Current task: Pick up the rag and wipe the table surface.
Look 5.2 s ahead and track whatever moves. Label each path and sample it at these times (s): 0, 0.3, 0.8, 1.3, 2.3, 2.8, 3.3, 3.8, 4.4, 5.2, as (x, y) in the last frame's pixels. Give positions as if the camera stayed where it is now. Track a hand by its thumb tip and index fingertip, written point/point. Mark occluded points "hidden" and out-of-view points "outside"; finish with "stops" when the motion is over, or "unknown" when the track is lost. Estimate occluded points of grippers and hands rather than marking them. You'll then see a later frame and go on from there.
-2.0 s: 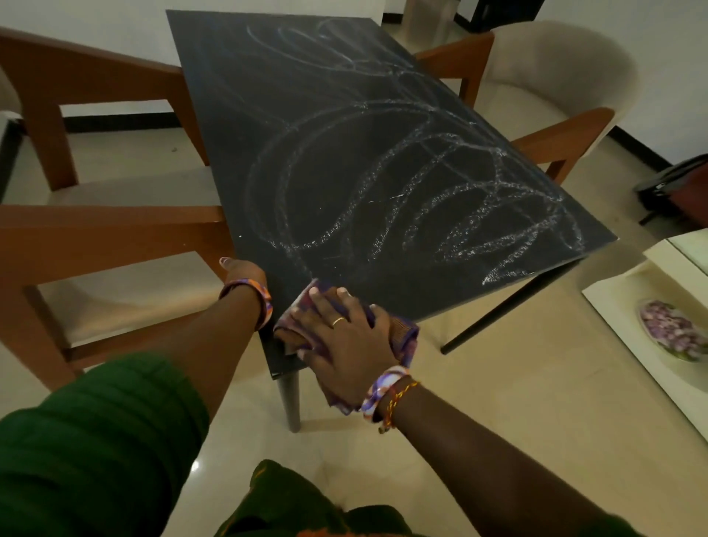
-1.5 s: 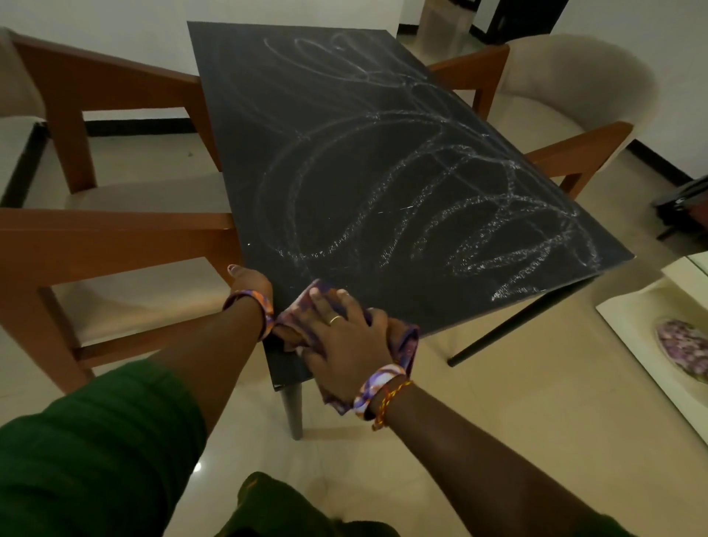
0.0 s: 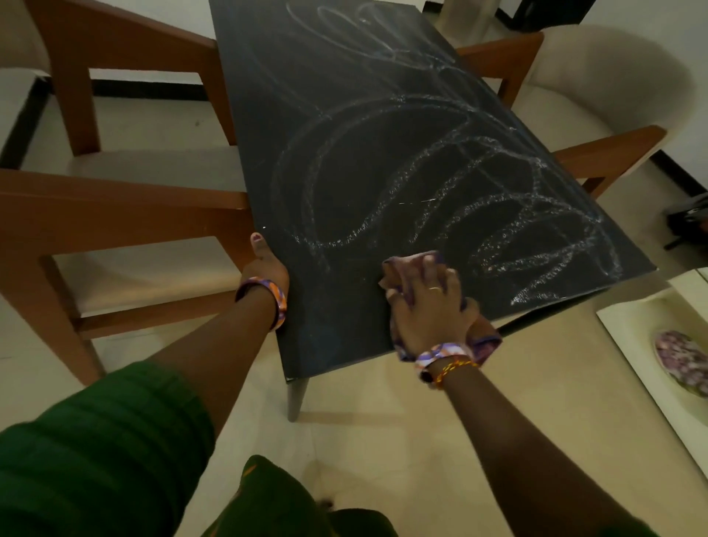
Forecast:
purple patterned rag: (436, 310) (443, 314) (395, 345) (383, 349) (354, 302) (395, 282) (416, 285) (396, 265) (316, 260) (366, 289)
left hand: (255, 234)/(277, 273) (253, 236)/(277, 278) (257, 235)/(270, 267) (257, 235)/(268, 266) (253, 237)/(274, 269) (251, 236)/(282, 273) (252, 237)/(278, 270) (253, 237)/(282, 270) (256, 186)/(246, 224) (253, 174)/(246, 186)
right hand: (381, 293)/(392, 257) (404, 299)/(409, 261) (372, 347)/(371, 308) (345, 353)/(335, 309) (310, 300)/(309, 259) (346, 271)/(348, 235) (369, 270)/(384, 236) (340, 254)/(358, 220) (288, 242)/(306, 213) (349, 255)/(376, 241)

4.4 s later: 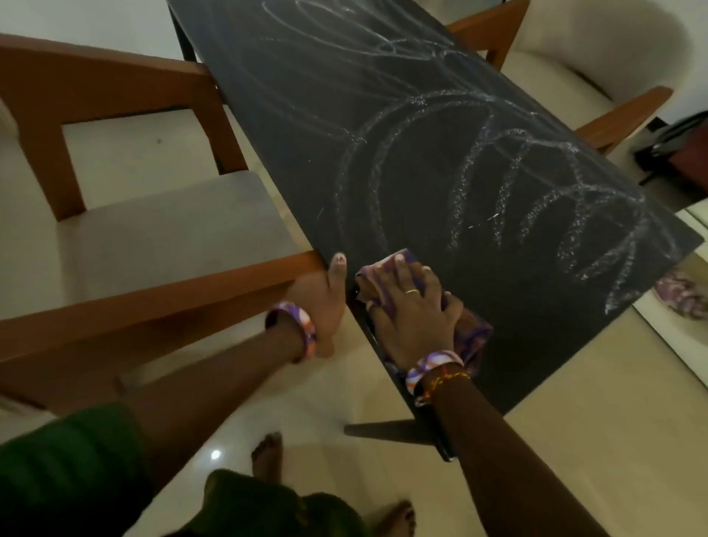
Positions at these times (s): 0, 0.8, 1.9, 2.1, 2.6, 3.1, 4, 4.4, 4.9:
purple patterned rag: (418, 314) (478, 335) (492, 322) (497, 320) (536, 317) (517, 301) (476, 315) (566, 342) (426, 368)
left hand: (340, 250)/(336, 291) (318, 228)/(304, 239) (317, 230)/(305, 244) (320, 238)/(304, 243) (320, 232)/(303, 241) (320, 228)/(303, 242) (316, 226)/(299, 244) (317, 226)/(299, 248) (318, 228)/(296, 250)
right hand: (384, 301)/(390, 263) (451, 302)/(468, 278) (451, 276)/(475, 261) (458, 271)/(483, 260) (492, 273)/(510, 259) (476, 258)/(494, 242) (418, 281)/(439, 257) (521, 298)/(546, 284) (369, 354)/(386, 305)

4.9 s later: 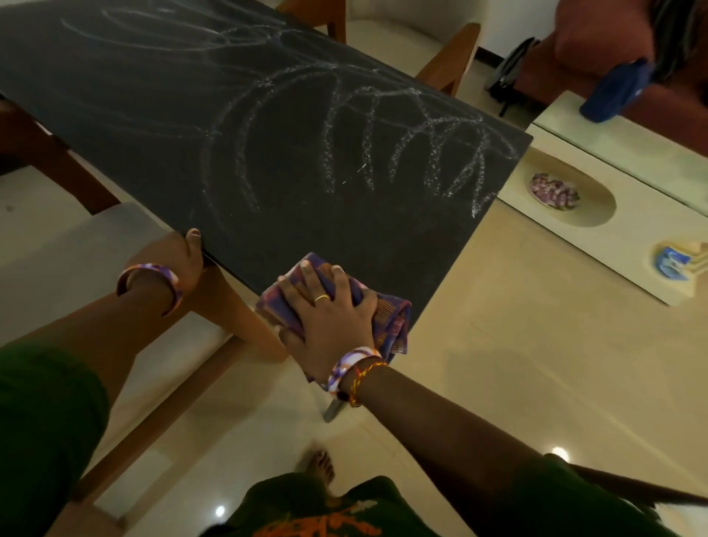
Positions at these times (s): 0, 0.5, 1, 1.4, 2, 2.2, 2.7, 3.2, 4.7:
purple patterned rag: (334, 314) (355, 328) (310, 285) (285, 225) (258, 225) (297, 234) (289, 231) (269, 223) (223, 195)
left hand: (194, 227)/(182, 257) (188, 235)/(187, 254) (172, 223)/(183, 238) (179, 229)/(175, 231) (171, 225)/(169, 229) (168, 224)/(167, 228) (165, 224)/(166, 231) (159, 228)/(149, 212) (123, 183)/(101, 191)
right hand: (277, 321)/(280, 272) (296, 334)/(295, 282) (257, 295)/(253, 253) (229, 218)/(239, 189) (206, 231)/(200, 200) (255, 245)/(243, 213) (248, 236)/(239, 201) (220, 232)/(213, 197) (186, 187)/(187, 162)

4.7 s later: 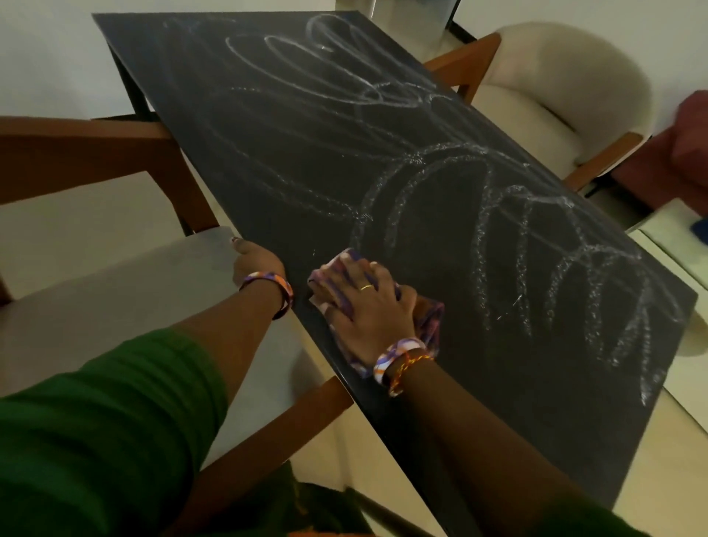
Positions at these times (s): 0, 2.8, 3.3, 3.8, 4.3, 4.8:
purple patterned rag: (373, 310) hidden outside (591, 437) (598, 416) (537, 369)

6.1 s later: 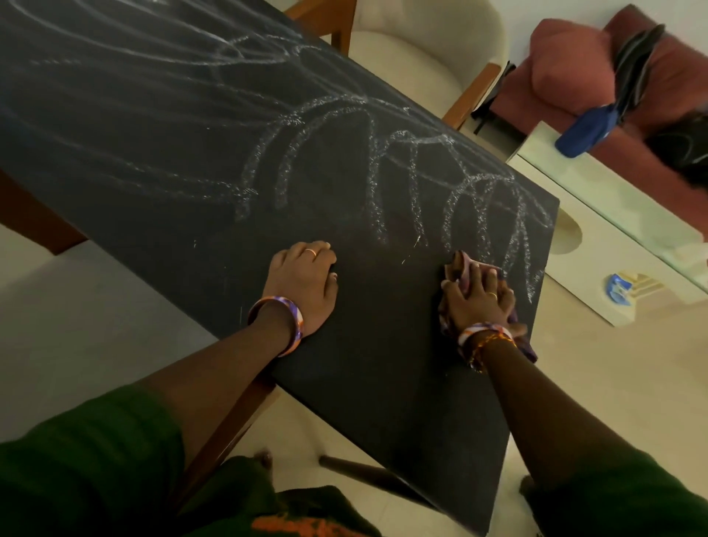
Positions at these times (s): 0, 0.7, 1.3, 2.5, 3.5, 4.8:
purple patterned rag: (483, 307) (469, 301) (484, 310) (520, 313) (423, 279) (524, 298)
left hand: (333, 269)/(333, 251) (338, 267)/(335, 249) (337, 267)/(334, 249) (331, 269)/(328, 253) (330, 262)/(315, 241) (327, 264)/(311, 245)
right hand: (448, 279)/(476, 261) (434, 263)/(445, 249) (438, 278)/(468, 260) (487, 282)/(505, 266) (390, 273)/(395, 242) (522, 285)/(509, 273)

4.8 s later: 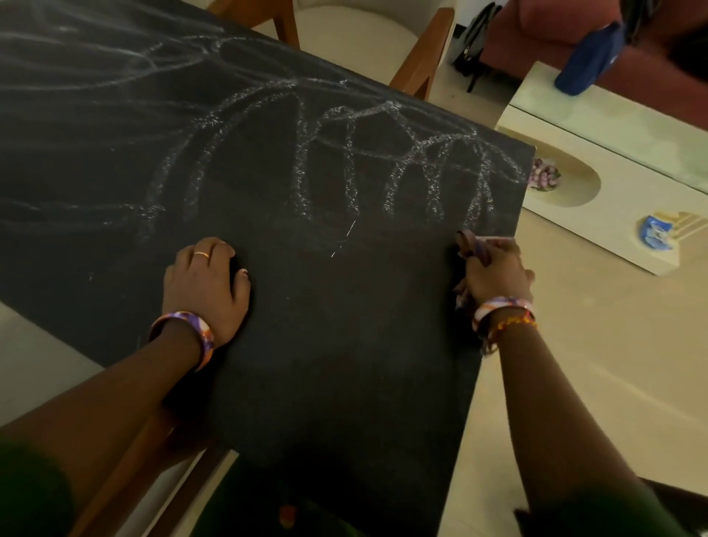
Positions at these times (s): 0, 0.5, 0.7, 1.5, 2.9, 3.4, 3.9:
purple patterned rag: (487, 271) (486, 265) (492, 248) (428, 264) (474, 259) (486, 272) (384, 278)
right hand: (480, 257)/(468, 245) (475, 245)/(465, 231) (488, 239)/(479, 225) (399, 246)/(416, 218) (424, 235)/(455, 215) (446, 250)/(474, 227) (346, 260)/(379, 225)

